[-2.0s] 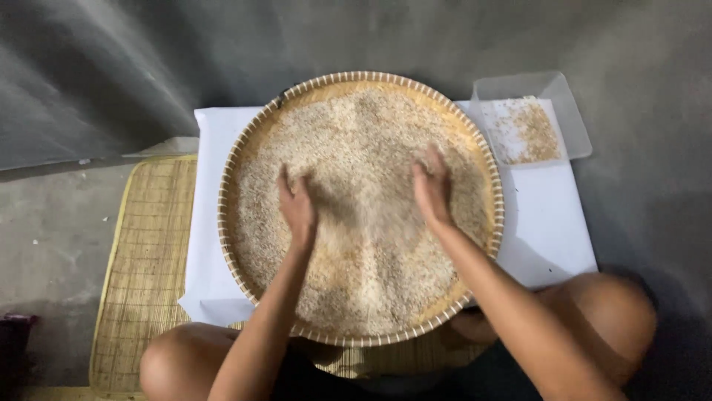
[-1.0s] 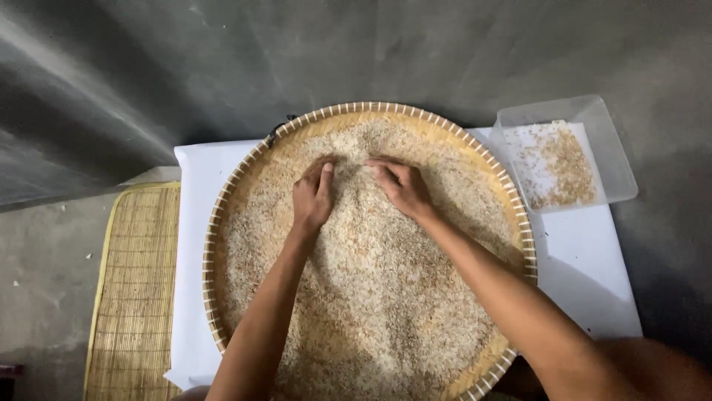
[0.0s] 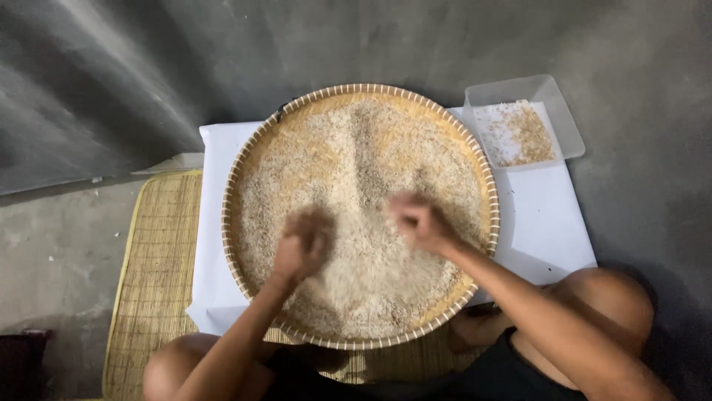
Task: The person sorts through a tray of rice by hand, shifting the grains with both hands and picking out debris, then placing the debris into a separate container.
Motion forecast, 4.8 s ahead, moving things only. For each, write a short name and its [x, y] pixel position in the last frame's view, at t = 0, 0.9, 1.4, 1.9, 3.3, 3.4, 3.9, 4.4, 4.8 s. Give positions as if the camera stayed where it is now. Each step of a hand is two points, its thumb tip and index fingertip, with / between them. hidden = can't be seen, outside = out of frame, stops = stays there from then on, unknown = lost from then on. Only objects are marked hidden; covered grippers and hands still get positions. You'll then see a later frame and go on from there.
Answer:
left hand: [324, 234]/[321, 231] [318, 214]/[337, 202] [309, 183]/[300, 172] [348, 190]/[350, 187] [326, 232]/[318, 212] [334, 235]/[330, 217] [338, 226]/[340, 232] [343, 240]/[345, 242] [355, 225]/[357, 226]
right hand: [392, 216]/[382, 210] [384, 195]/[381, 201] [386, 171]/[381, 155] [369, 183]/[364, 183] [398, 228]/[402, 197] [403, 225]/[396, 199] [386, 236]/[387, 240] [377, 242]/[378, 243] [383, 230]/[378, 231]

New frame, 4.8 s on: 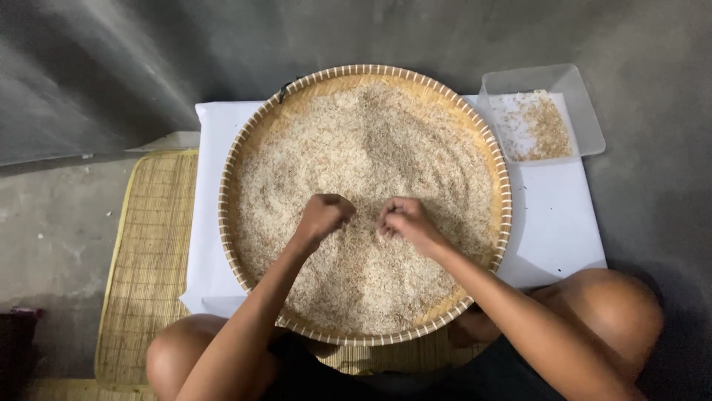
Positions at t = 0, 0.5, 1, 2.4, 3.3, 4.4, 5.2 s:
left hand: [352, 214]/[355, 214] [348, 228]/[348, 227] [350, 218]/[353, 222] [358, 224]/[358, 226] [355, 241]/[357, 237] [354, 218]/[355, 224] [352, 219]/[358, 223]
right hand: [382, 220]/[377, 220] [390, 229]/[377, 223] [373, 242]/[374, 241] [375, 248]/[378, 243] [375, 224]/[369, 226] [360, 250]/[361, 244] [372, 248]/[373, 247]

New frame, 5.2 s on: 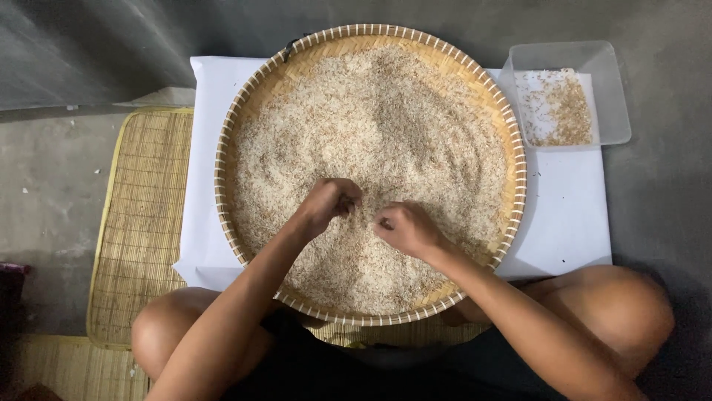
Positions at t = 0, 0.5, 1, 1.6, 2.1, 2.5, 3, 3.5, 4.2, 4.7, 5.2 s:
left hand: [356, 192]/[362, 196] [365, 213]/[363, 212] [353, 216]/[353, 218] [353, 217]/[354, 218] [353, 192]/[357, 197] [332, 210]/[334, 213] [360, 189]/[355, 187] [352, 180]/[353, 181] [350, 172]/[358, 173] [348, 166]/[357, 163] [347, 186]/[353, 185]
right hand: [376, 224]/[377, 223] [378, 221]/[373, 216] [395, 202]/[387, 199] [392, 206]/[385, 205] [376, 211]/[374, 207] [388, 202]/[380, 199] [391, 196]/[384, 186] [373, 195]/[372, 190] [390, 165]/[388, 162] [387, 156]/[387, 153] [398, 173]/[400, 179]

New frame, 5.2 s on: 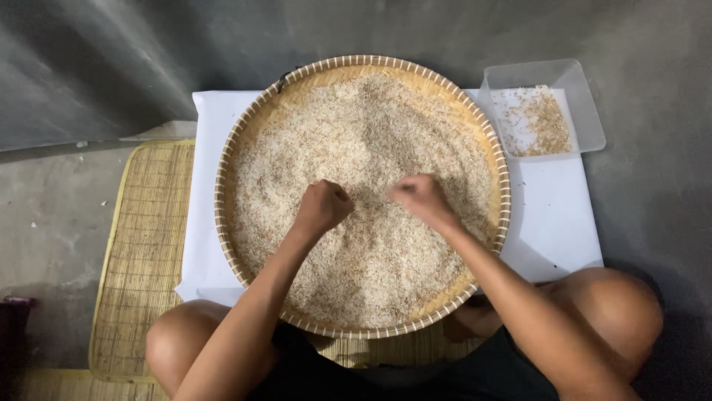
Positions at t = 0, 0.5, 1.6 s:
left hand: [345, 206]/[351, 205] [349, 197]/[354, 199] [323, 209]/[325, 225]
right hand: [392, 191]/[394, 197] [383, 217]/[380, 216] [374, 211]/[370, 208]

